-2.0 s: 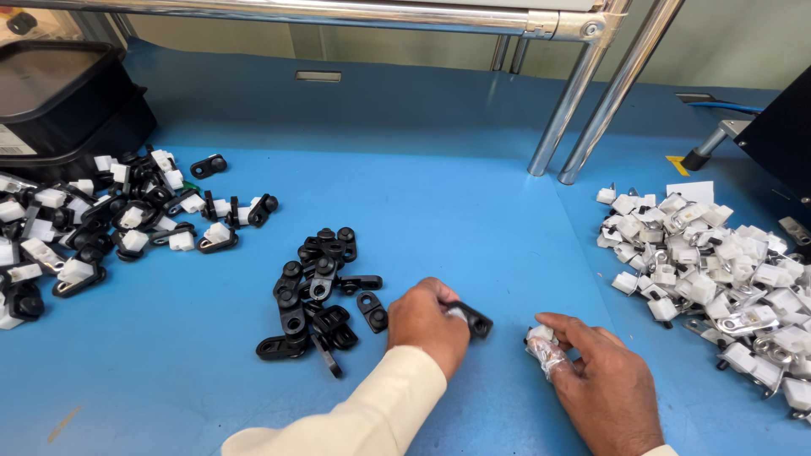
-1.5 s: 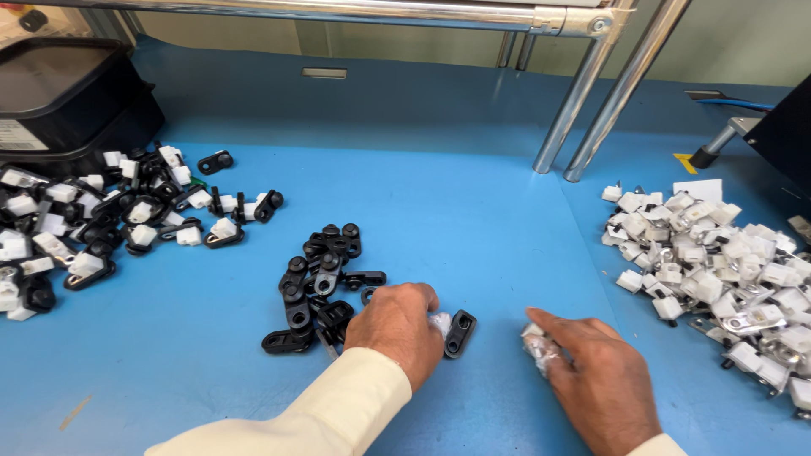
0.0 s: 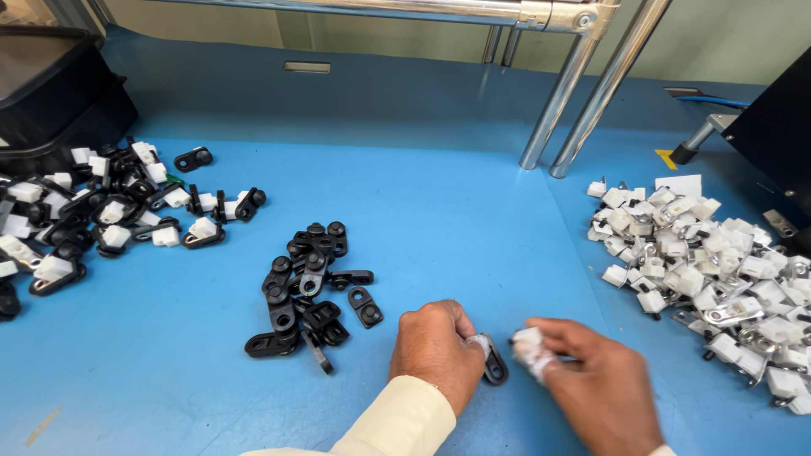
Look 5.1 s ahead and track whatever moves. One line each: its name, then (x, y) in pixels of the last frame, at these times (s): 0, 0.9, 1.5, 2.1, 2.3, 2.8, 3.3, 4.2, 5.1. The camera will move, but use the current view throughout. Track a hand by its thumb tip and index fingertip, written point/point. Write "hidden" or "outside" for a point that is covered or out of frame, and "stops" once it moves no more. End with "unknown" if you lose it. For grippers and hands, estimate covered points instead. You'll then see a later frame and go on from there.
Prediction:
black rubber switch cover: (492, 364) (500, 379) (497, 375) (498, 362) (495, 360) (488, 343) (492, 358) (489, 345) (485, 328)
white switch with metal tab: (527, 342) (506, 350) (503, 351) (503, 343) (501, 343) (501, 345) (498, 348) (501, 344) (490, 322)
left hand: (480, 343)/(468, 347) (478, 349)/(474, 348) (477, 347)/(483, 340) (484, 357)/(485, 335) (475, 363)/(475, 340) (487, 354)/(471, 355) (477, 357)/(475, 346) (502, 371)/(481, 357) (494, 350)/(478, 306)
right hand: (528, 353)/(531, 321) (509, 364)/(514, 333) (505, 360)/(508, 330) (529, 354)/(506, 324) (522, 349)/(503, 324) (501, 347)/(500, 331) (504, 356)/(505, 335) (511, 334)/(501, 334) (521, 339)/(510, 341)

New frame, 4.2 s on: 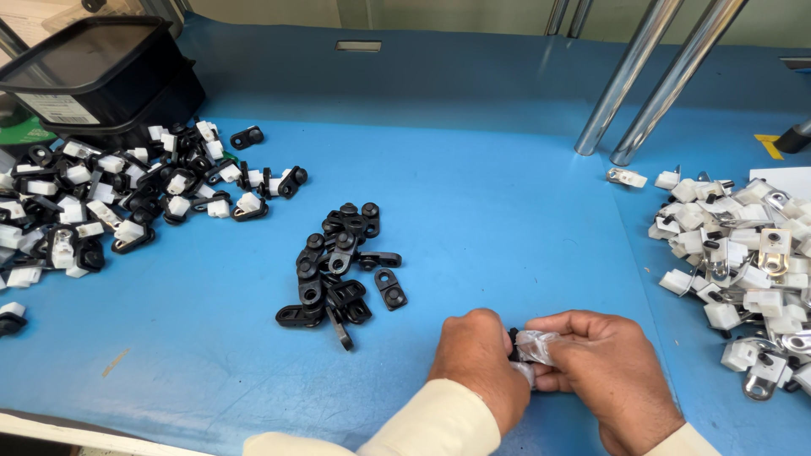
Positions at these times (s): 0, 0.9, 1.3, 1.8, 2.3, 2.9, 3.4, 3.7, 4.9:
black rubber switch cover: (516, 346) (512, 327) (525, 343) (518, 341) (513, 340) (509, 329) (521, 335) (518, 330) (493, 304)
white switch with metal tab: (528, 346) (519, 322) (532, 340) (529, 338) (521, 337) (516, 323) (528, 330) (527, 327) (496, 293)
left hand: (524, 376)/(504, 358) (516, 352)/(505, 304) (522, 377)/(529, 319) (511, 367)/(520, 316) (500, 372)/(513, 318) (498, 359)/(508, 305) (504, 366)/(520, 312) (516, 357)/(521, 308) (494, 318)/(489, 266)
right hand: (542, 336)/(531, 335) (553, 343)/(542, 343) (552, 345)/(536, 348) (549, 334)/(525, 349) (542, 337)/(523, 349) (547, 352)/(531, 342) (560, 348)/(541, 344) (558, 338)/(537, 347) (545, 307)/(527, 318)

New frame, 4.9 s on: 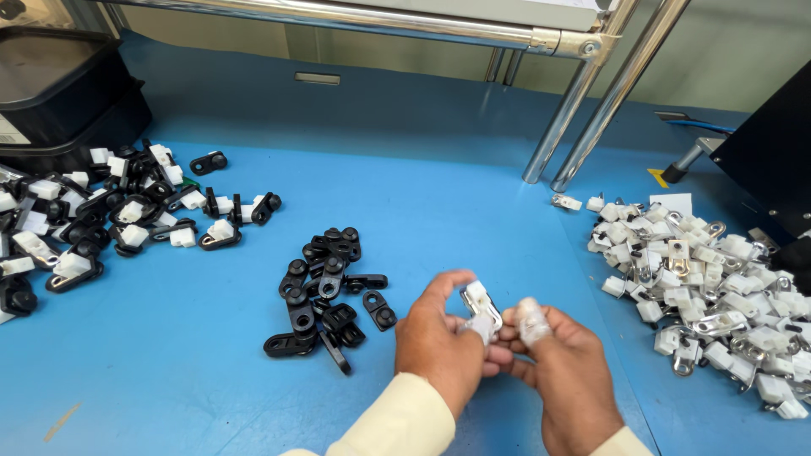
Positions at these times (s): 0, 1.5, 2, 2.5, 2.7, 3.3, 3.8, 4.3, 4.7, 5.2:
black rubber switch cover: (479, 312) (498, 337) (500, 318) (506, 325) (511, 326) (508, 343) (500, 348) (507, 350) (517, 352) (519, 343)
white switch with metal tab: (480, 301) (490, 334) (499, 323) (502, 334) (509, 336) (504, 350) (498, 357) (507, 358) (515, 359) (519, 351)
left hand: (485, 322)/(474, 277) (480, 338)/(486, 336) (490, 333)/(490, 309) (501, 349)/(505, 320) (511, 350)/(510, 323) (492, 367)/(503, 343) (505, 369)/(505, 357) (521, 373)/(507, 358) (512, 371)/(512, 353) (522, 359)/(513, 346)
right hand: (522, 311)/(506, 322) (522, 349)/(507, 351) (544, 323)/(518, 335) (538, 336)/(527, 337) (540, 339)/(533, 343) (534, 336)/(522, 352) (549, 372)/(531, 344) (536, 359)/(524, 353) (553, 334)/(527, 348) (553, 329)/(532, 343)

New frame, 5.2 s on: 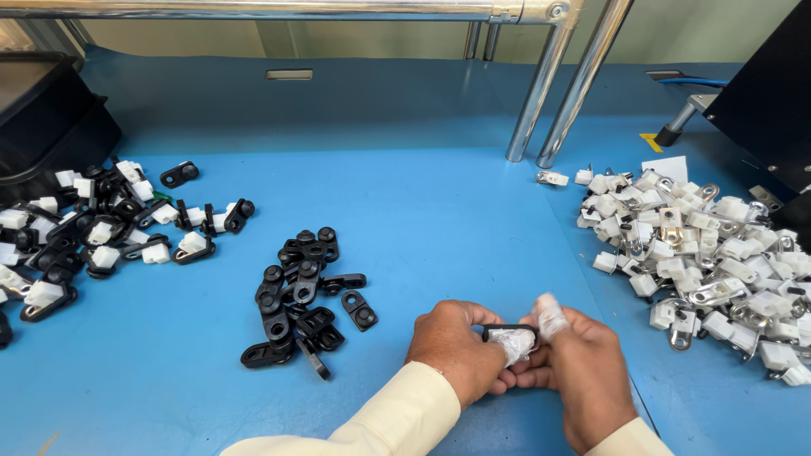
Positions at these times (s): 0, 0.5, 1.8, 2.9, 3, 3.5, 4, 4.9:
white switch with metal tab: (508, 337) (505, 315) hidden hidden hidden hidden hidden hidden
black rubber switch cover: (345, 281) (345, 281) (345, 281) (498, 378) (498, 378) (503, 376) (498, 370) (501, 368)
white switch with metal tab: (682, 329) (682, 329) (682, 329) (681, 325) (686, 326) (674, 330) (664, 332) (562, 347)
left hand: (508, 346)/(501, 333) (507, 343)/(483, 293) (253, 268)/(257, 250) (475, 373)/(491, 344) (465, 374)/(480, 343) (498, 348)/(459, 359) (494, 364)/(491, 352) (490, 359)/(480, 354)
right hand: (544, 311)/(524, 327) (533, 309)/(520, 319) (466, 339)/(462, 338) (695, 344)/(710, 317) (700, 348)/(712, 321) (708, 362)/(708, 324) (684, 352)/(693, 323) (566, 366)/(572, 323)

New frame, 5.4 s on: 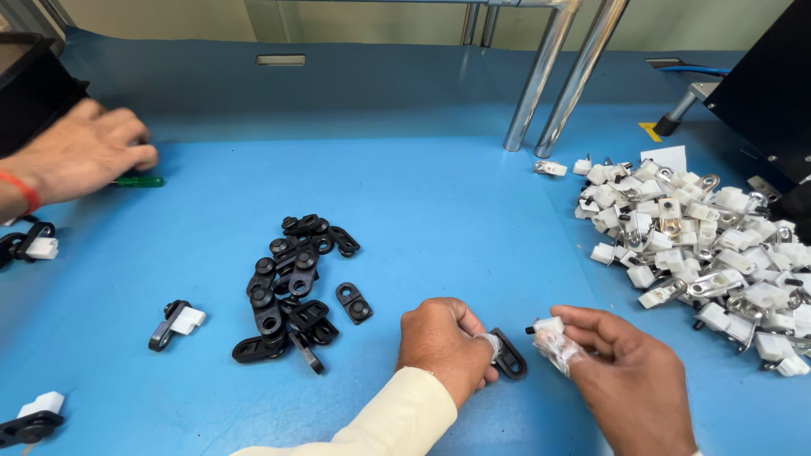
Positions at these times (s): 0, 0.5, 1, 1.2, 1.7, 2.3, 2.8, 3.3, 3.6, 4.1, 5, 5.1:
black rubber switch cover: (507, 355) (508, 345) (508, 347) (511, 350) (519, 358) (510, 340) (511, 336) (511, 336) (513, 332) (494, 324) (499, 334) (495, 334)
white switch with metal tab: (550, 333) (531, 347) (521, 355) (521, 346) (529, 338) (532, 335) (533, 335) (532, 331) (531, 331) (514, 322) (509, 328) (507, 328)
left hand: (489, 341)/(484, 349) (499, 350)/(490, 349) (495, 350)/(493, 348) (494, 346)/(493, 342) (505, 358)/(506, 332) (522, 363)/(500, 332) (530, 361)/(493, 330) (504, 349)/(492, 319) (517, 349)/(491, 312) (500, 347)/(490, 311) (496, 360)/(497, 316) (488, 361)/(494, 315)
right hand: (555, 348)/(553, 315) (532, 357)/(542, 325) (535, 375)/(521, 331) (532, 366)/(524, 326) (544, 350)/(529, 324) (542, 342)/(530, 325) (535, 327)/(528, 331) (535, 325)/(523, 328) (530, 323)/(521, 325) (524, 324)/(512, 310) (520, 333)/(513, 340) (519, 331)/(508, 339)

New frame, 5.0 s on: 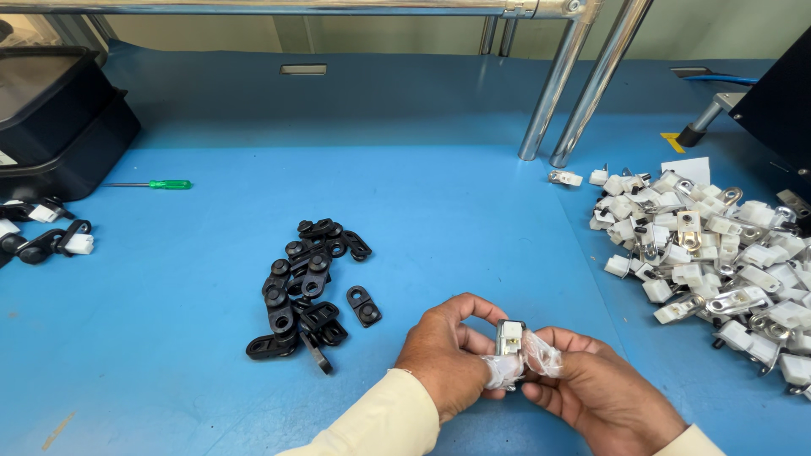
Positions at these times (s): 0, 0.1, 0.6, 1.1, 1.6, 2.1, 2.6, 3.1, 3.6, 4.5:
black rubber switch cover: (506, 345) (502, 344) (498, 343) (494, 334) (499, 333) (497, 332) (498, 329) (495, 330) (499, 325) (513, 322)
white switch with metal tab: (511, 339) (509, 339) (502, 339) (492, 329) (503, 326) (500, 327) (499, 324) (495, 323) (496, 320) (517, 329)
left hand: (501, 371)/(504, 326) (492, 372)/(501, 325) (479, 369)/(496, 326) (485, 353)/(487, 313) (497, 352)/(500, 311) (504, 350)/(497, 314) (503, 350)/(492, 313) (505, 339)/(484, 312) (507, 335)/(481, 309) (519, 341)/(521, 313)
right hand: (529, 344)/(521, 351) (527, 342)/(516, 349) (519, 342)/(512, 356) (526, 348)/(508, 346) (533, 352)/(514, 349) (522, 350)/(508, 351) (523, 347)/(512, 349) (538, 332)/(516, 346) (539, 332)/(520, 342) (549, 335)/(538, 330)

